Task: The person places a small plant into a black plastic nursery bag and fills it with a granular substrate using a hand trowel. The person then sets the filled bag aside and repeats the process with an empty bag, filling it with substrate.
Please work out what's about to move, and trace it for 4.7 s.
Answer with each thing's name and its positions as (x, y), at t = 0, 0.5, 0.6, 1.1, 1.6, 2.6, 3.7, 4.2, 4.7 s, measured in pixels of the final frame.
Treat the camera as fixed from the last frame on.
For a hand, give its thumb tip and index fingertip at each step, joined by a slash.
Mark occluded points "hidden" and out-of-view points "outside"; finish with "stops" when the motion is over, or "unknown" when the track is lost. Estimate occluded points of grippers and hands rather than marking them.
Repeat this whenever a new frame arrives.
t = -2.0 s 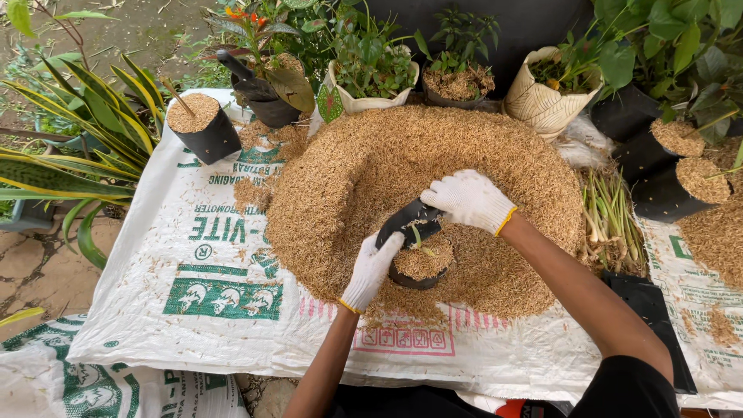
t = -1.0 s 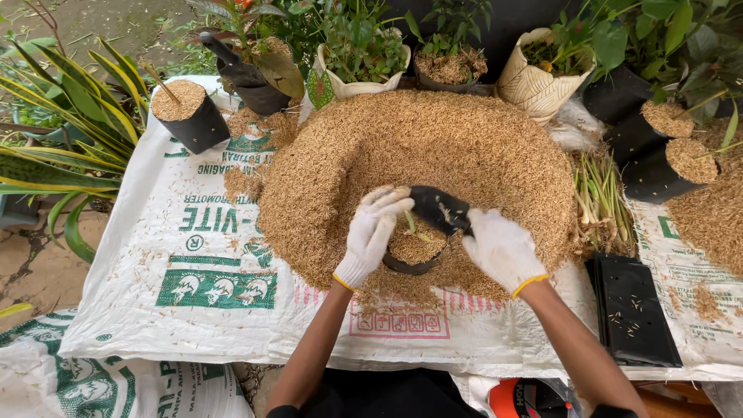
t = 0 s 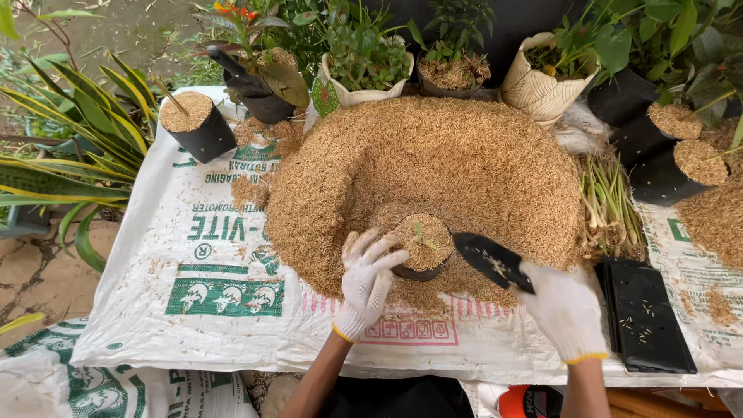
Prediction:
black hand trowel: (502, 266) (439, 269) (439, 266) (439, 272) (474, 249) (466, 249) stops
filled black nursery bag with green seedling: (420, 248) (423, 242) (423, 242) (423, 242) (423, 242) (428, 251) (183, 313) (148, 272) (159, 195)
left hand: (385, 265)/(407, 252) (390, 270)/(414, 256) (393, 269)/(415, 257) (396, 261)/(408, 261) (401, 291)/(372, 234) (418, 292)/(401, 225) (235, 329)/(164, 304) (205, 285)/(131, 273) (196, 213)/(138, 204)
right hand: (512, 287)/(519, 283) (446, 287)/(454, 273) (447, 285)/(456, 271) (452, 291)/(456, 281) (476, 282)/(491, 266) (412, 287)/(455, 232) (230, 330)/(213, 269) unknown

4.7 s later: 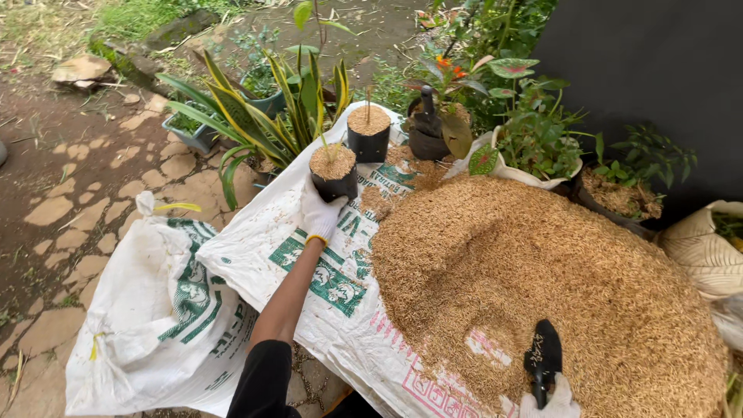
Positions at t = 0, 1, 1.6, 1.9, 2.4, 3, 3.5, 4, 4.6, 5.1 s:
black hand trowel: (543, 365) (439, 366) (511, 348) (488, 375) (470, 316) (543, 309) (569, 325) (583, 337) stops
filled black nursery bag with green seedling: (334, 173) (355, 162) stops
black plastic nursery bag without plant: hidden hidden hidden hidden hidden hidden hidden outside outside (518, 357)
left hand: (344, 199)/(311, 171) (370, 231)/(350, 211) (436, 333)/(437, 311) (438, 336)/(441, 314) (429, 334)/(434, 319) (474, 356)/(469, 330) (523, 376)/(532, 362) (459, 337)/(463, 322) (449, 329)/(455, 321) (522, 386)/(514, 322)
right hand: (531, 397)/(562, 373) (441, 373)/(438, 349) (514, 375)/(521, 347) (502, 408)/(500, 381) (471, 333)/(475, 316) (543, 328)/(536, 326) (560, 362)/(579, 346) outside outside (527, 375)/(519, 368)

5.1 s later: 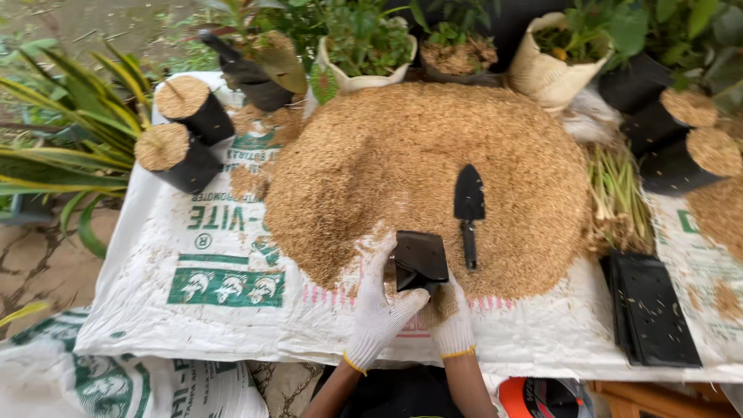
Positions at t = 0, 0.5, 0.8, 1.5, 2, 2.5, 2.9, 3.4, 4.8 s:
black plastic nursery bag without plant: (420, 260) (409, 271) (416, 251) (425, 254) (421, 262) (405, 252) (404, 251) (405, 245) (409, 255)
left hand: (422, 291)/(394, 239) (390, 274)/(390, 243) (384, 247)/(372, 221) (385, 251)/(376, 213) (385, 252)/(399, 240) (393, 251)/(396, 232) stops
right hand: (440, 265)/(433, 263) (427, 279)/(430, 265) (432, 275)/(431, 262) (464, 249)/(455, 227) (451, 257)/(446, 233) (403, 259)/(404, 248) (397, 259)/(401, 250) (407, 259)/(405, 249) (427, 239)/(419, 226)

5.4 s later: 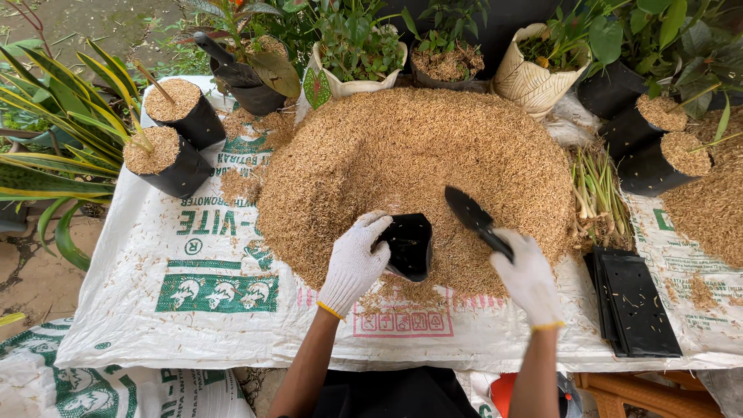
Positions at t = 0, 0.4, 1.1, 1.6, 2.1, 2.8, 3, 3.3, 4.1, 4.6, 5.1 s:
black hand trowel: (478, 222) (472, 277) (461, 210) (484, 208) (473, 238) (460, 235) (439, 227) (448, 239) (455, 231) (443, 201) (439, 210)
black plastic nursery bag without plant: (407, 246) (394, 232) (421, 241) (421, 233) (418, 244) (422, 238) (414, 243) (412, 239) (396, 243) (414, 234) (419, 235)
left hand: (386, 243)/(392, 217) (364, 236)/(373, 209) (399, 240)/(406, 216) (403, 232)/(407, 208) (400, 231)/(404, 208) (403, 236)/(408, 210) (399, 236)/(402, 209) (392, 237)/(396, 210) (394, 273)/(374, 218) (402, 269)/(378, 204) (382, 251)/(360, 211)
right hand: (490, 261)/(487, 237) (501, 298)/(489, 278) (470, 227)/(469, 211) (504, 229)/(501, 208) (515, 262)/(502, 235) (458, 244)/(452, 218) (450, 235)/(450, 219) (461, 246)/(456, 225) (488, 238)/(495, 225) (457, 209)/(469, 204) (449, 228)/(454, 217)

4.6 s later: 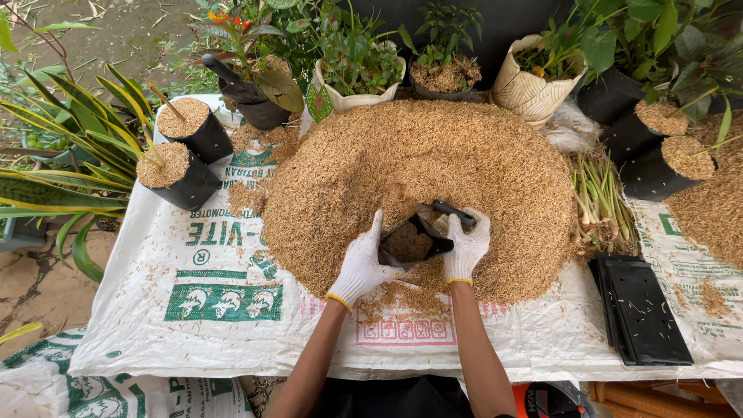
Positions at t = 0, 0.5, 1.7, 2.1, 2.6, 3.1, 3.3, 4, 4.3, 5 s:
black plastic nursery bag without plant: (412, 242) (417, 242) (412, 246) (407, 251) (406, 248) (401, 250) (401, 252) (396, 254) (408, 252) (416, 247)
left hand: (401, 276)/(377, 212) (380, 257)/(358, 219) (394, 235)/(396, 191) (394, 230)/(402, 185) (392, 227)/(398, 186) (393, 234)/(398, 195) (389, 260)/(363, 194) (408, 279)/(387, 230) (401, 287)/(381, 217) (404, 286)/(383, 217)
right hand: (454, 216)/(466, 210) (446, 235)/(452, 223) (437, 243)/(423, 236) (418, 266)/(418, 264) (401, 264)/(411, 259) (388, 274)/(394, 262) (411, 265)/(408, 259) (395, 253)/(375, 234) (428, 248)/(424, 223) (467, 223)/(477, 212)

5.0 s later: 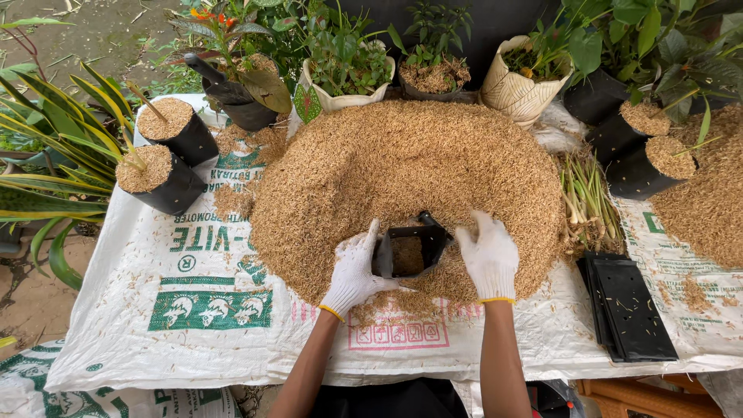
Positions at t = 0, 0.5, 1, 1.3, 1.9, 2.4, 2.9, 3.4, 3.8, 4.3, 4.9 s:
black hand trowel: (426, 218) (425, 212) (450, 213) (472, 216) (454, 255) (432, 247) (438, 242) (426, 244) (418, 249) (420, 257) (416, 246)
left hand: (397, 290)/(375, 221) (401, 290)/(375, 222) (397, 286)/(374, 222) (398, 284)/(372, 221) (397, 284)/(371, 222) (400, 287)/(380, 230) (397, 284)/(379, 228) (396, 282)/(374, 224) (387, 254)/(370, 211) (376, 239)/(372, 204) (374, 244)/(368, 210)
right hand: (460, 227)/(469, 215) (435, 222)/(428, 218) (473, 231)/(471, 218) (510, 230)/(505, 214) (504, 267)/(492, 251) (433, 251)/(438, 237) (450, 248)/(451, 229) (441, 261)/(437, 240) (438, 268)/(429, 249) (441, 273)/(433, 256) (433, 267)/(425, 253)

